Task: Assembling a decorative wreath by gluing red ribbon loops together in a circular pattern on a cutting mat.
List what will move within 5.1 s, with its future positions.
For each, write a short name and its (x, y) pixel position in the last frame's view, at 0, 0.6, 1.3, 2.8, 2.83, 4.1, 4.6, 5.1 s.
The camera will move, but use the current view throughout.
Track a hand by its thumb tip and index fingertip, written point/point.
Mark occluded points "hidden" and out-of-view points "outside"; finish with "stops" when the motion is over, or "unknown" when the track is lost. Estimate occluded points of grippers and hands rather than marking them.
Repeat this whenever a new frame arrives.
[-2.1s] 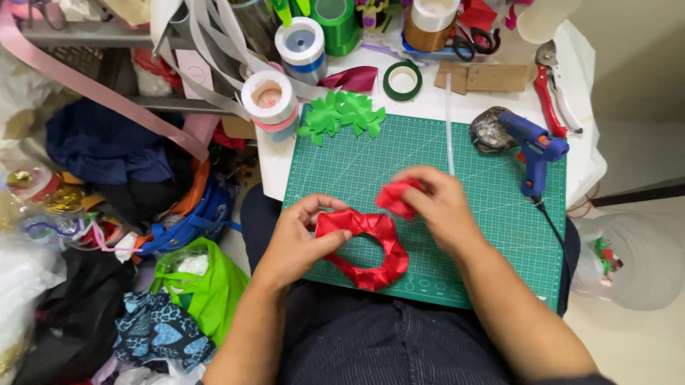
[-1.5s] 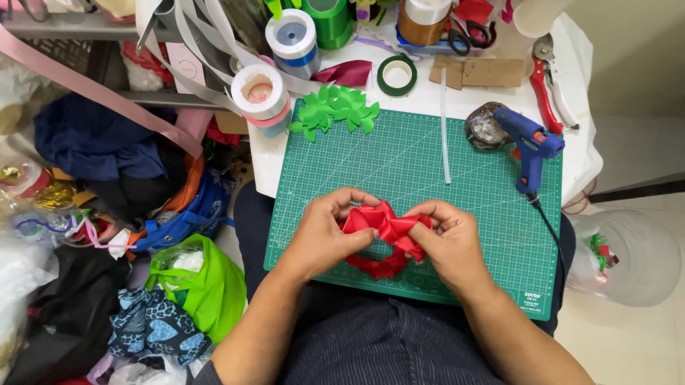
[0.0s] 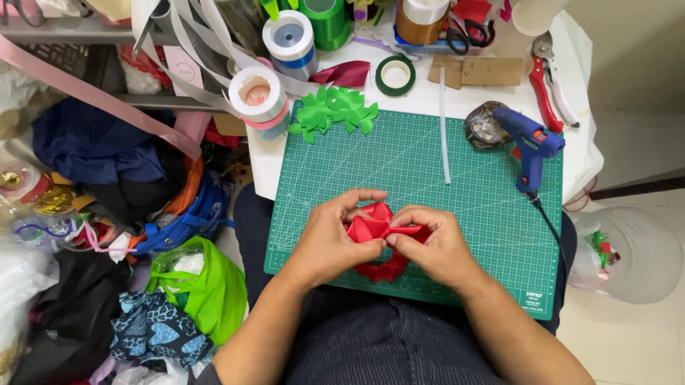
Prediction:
red satin ribbon petal chain: (382, 233) (382, 233) (371, 236) (418, 198) (419, 198) (419, 200) (411, 200) (402, 199)
left hand: (383, 247)/(386, 199) (381, 247)/(385, 196) (363, 246)/(368, 206) (397, 180)/(404, 148) (397, 173)/(403, 143) (376, 324)/(435, 280) (387, 250)/(392, 232) (364, 245)/(360, 226)
right hand: (389, 238)/(385, 234) (390, 238)/(388, 233) (353, 223)/(346, 195) (409, 261)/(417, 241) (411, 260)/(419, 241) (408, 289)/(414, 294) (466, 175)/(464, 164) (555, 251)/(546, 258)

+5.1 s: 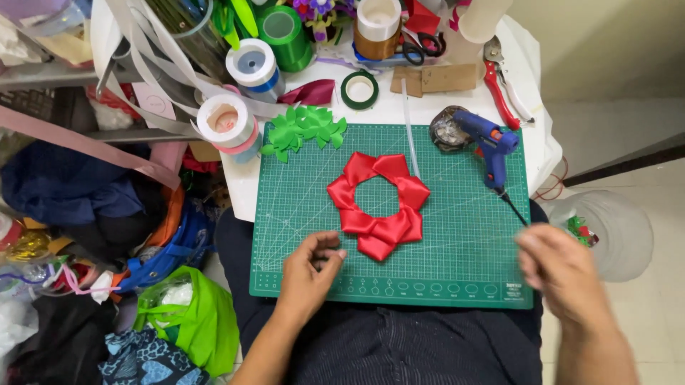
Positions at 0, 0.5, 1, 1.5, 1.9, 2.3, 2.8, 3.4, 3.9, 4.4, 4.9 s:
red satin ribbon petal chain: (378, 203) (378, 203) (385, 203) (411, 198) (418, 197) (399, 192) (400, 198) (398, 196) (401, 196) (401, 197) (404, 210)
left hand: (343, 253)/(339, 235) (364, 264)/(368, 256) (364, 249)/(363, 238) (379, 232)/(351, 210) (396, 214)/(359, 184) (365, 189)/(344, 157) (359, 173)/(361, 142) (370, 177)/(371, 162) (389, 223)/(375, 199) (362, 213)/(349, 182) (346, 206)/(347, 193)
right hand: (524, 238)/(517, 246) (551, 270)/(558, 260) (418, 235)/(402, 218) (383, 263)/(377, 256) (400, 250)/(404, 227) (383, 257)/(377, 241) (409, 273)/(413, 236) (392, 217)/(405, 177) (397, 196)/(395, 168) (387, 251)/(385, 227) (506, 181)/(534, 164)

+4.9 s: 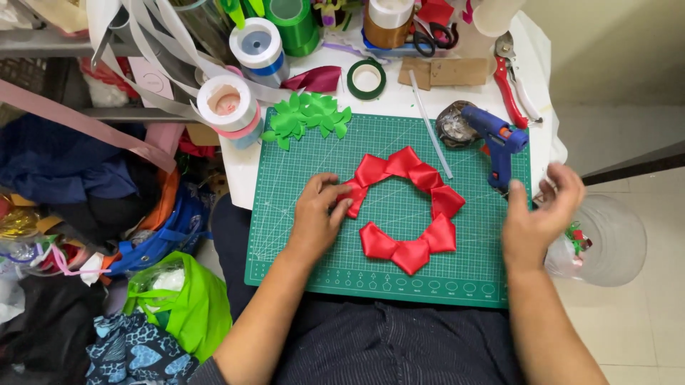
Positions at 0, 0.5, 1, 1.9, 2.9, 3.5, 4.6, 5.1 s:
red satin ribbon petal chain: (407, 206) (403, 203) (392, 204) stops
blue hot glue gun: (498, 137) (498, 137) (498, 137) (451, 208) (400, 218) (402, 213) (421, 195) (412, 192)
right hand: (515, 182)/(545, 166) (378, 217)/(390, 198) (497, 234)/(494, 233) (451, 225)/(452, 232) (404, 233)/(411, 219) (405, 227)/(411, 214) (419, 209)/(426, 211) (410, 203)/(419, 204)

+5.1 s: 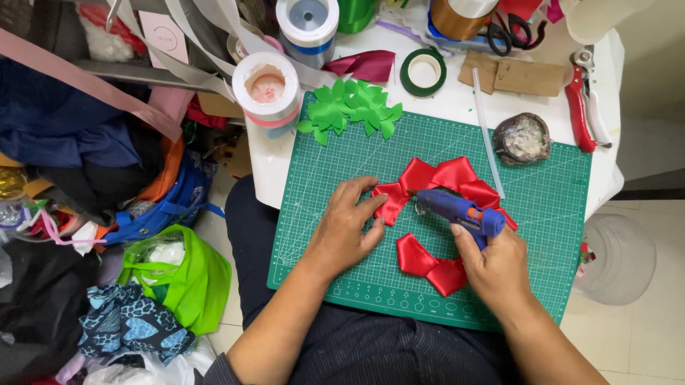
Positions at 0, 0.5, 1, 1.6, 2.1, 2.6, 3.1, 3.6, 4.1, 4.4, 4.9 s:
red satin ribbon petal chain: (441, 218) (441, 218) (441, 218) (441, 218) (441, 218) (441, 218) (441, 218) (441, 218) (441, 218) (455, 227) (458, 229)
blue hot glue gun: (463, 213) (472, 211) (479, 210) (581, 164) (555, 165) stops
thin green floral wire stem: hidden hidden hidden hidden hidden hidden hidden hidden outside (628, 344) (521, 322)
left hand: (381, 217)/(386, 198) (380, 217)/(386, 198) (380, 217)/(386, 198) (382, 218)/(387, 193) (382, 213)/(385, 189) (380, 218)/(382, 196) (381, 218)/(384, 197) (385, 227)/(387, 202) (384, 219)/(371, 210) (385, 222)/(378, 220) (398, 227)/(393, 226)
right hand: (459, 224)/(467, 224) (465, 221)/(475, 222) (473, 222)/(486, 224) (568, 175)/(578, 169) (618, 170)/outside outside outside unknown

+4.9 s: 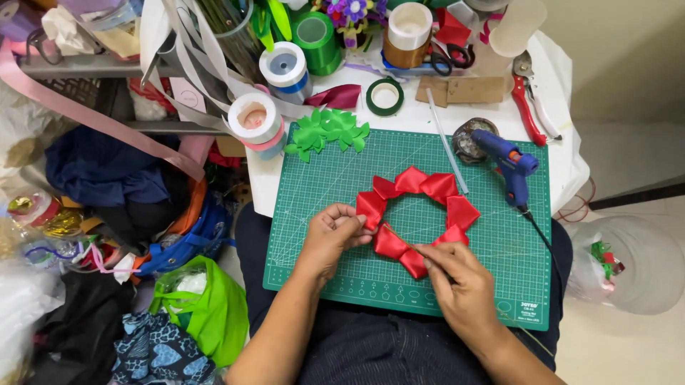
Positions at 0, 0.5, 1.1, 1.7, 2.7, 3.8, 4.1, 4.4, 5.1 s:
thin green floral wire stem: (466, 284) (459, 283) (459, 282) (451, 279) (459, 278) (477, 272) stops
left hand: (363, 218)/(359, 217) (370, 223)/(364, 223) (367, 227)/(369, 209) (371, 233)/(362, 202) (374, 228)/(350, 199) (381, 243)/(352, 204) (370, 252)/(367, 219) (379, 248)/(379, 242) (372, 253)/(351, 226)
right hand: (427, 261)/(417, 245) (418, 262)/(408, 244) (419, 258)/(409, 241) (413, 259)/(403, 246) (408, 252)/(400, 239) (389, 240)/(389, 236) (390, 244)/(391, 240) (388, 249)/(387, 245) (387, 255)/(387, 252)

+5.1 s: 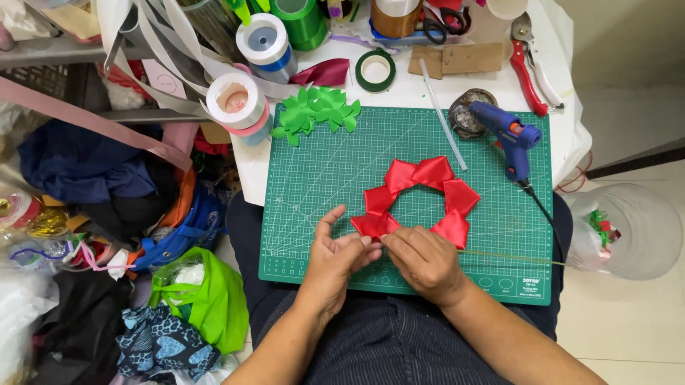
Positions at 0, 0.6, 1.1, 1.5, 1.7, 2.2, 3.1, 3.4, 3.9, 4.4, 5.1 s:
red satin ribbon petal chain: (417, 201) (418, 207) (415, 209) (415, 211) (415, 211) (417, 212) (415, 220) (415, 220) (418, 221) (408, 237) (407, 233)
thin green floral wire stem: (476, 252) (477, 245) (474, 231) (475, 232) (475, 243) (471, 274) (478, 269) (474, 270) (468, 271) (462, 270) (469, 277)
left hand: (368, 240)/(345, 212) (368, 235)/(364, 224) (369, 245)/(362, 216) (372, 251)/(357, 213) (370, 248)/(356, 211) (370, 243)/(355, 207) (371, 242)/(352, 206) (371, 243)/(352, 204) (359, 216)/(352, 208) (367, 233)/(368, 239) (370, 239)/(375, 246)
right hand: (384, 242)/(383, 239) (388, 257)/(382, 249) (388, 256)/(381, 248) (379, 248)/(378, 246) (380, 248)/(378, 246) (385, 248)/(383, 244) (394, 249)/(387, 246) (390, 249)/(382, 247) (392, 250)/(384, 247) (385, 262)/(380, 256) (391, 261)/(385, 258)

